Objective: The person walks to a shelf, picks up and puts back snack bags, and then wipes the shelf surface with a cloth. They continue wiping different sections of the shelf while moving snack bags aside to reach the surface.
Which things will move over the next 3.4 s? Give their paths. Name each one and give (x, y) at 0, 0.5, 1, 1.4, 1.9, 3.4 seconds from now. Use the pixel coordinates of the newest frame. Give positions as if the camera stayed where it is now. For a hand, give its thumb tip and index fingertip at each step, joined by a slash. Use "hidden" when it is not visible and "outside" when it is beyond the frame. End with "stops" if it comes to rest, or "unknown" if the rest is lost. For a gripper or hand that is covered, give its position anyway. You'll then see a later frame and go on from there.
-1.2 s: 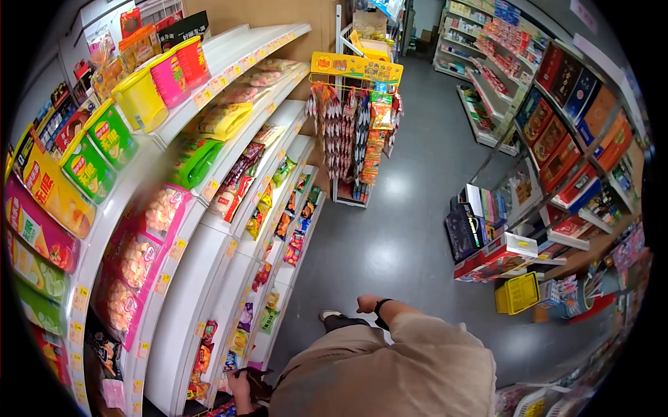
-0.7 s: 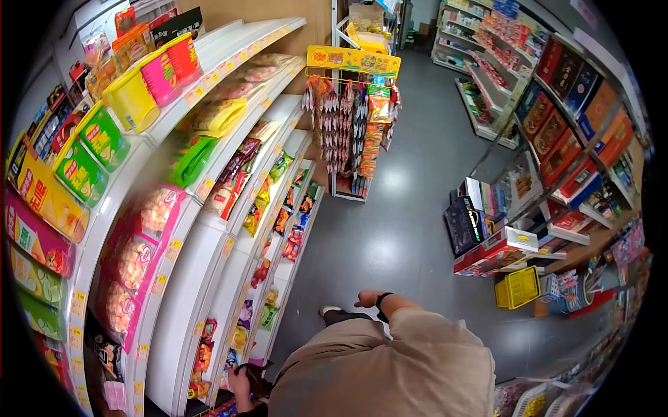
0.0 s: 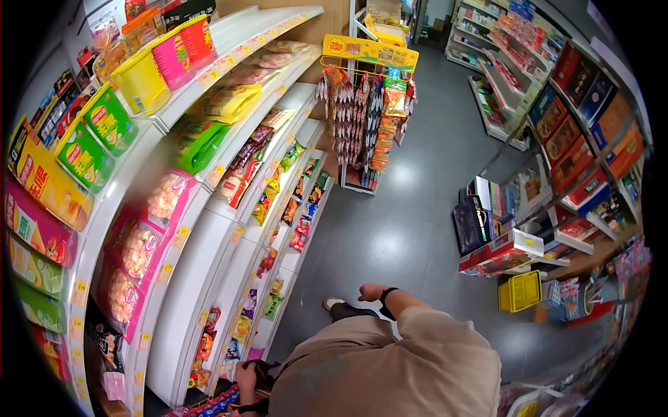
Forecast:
dark brown cloth: (264, 375) (266, 358) (275, 351) (292, 299) (292, 308) (370, 357)
left hand: (253, 363)/(247, 363) (260, 344)/(255, 344) (270, 336)/(267, 339) (280, 292)/(278, 294) (280, 307)/(282, 307) (364, 390)/(369, 394)
right hand: (359, 300)/(362, 295) (381, 312)/(386, 308) (381, 286)/(387, 284) (347, 273)/(353, 270) (312, 312)/(299, 296) (371, 324)/(383, 312)

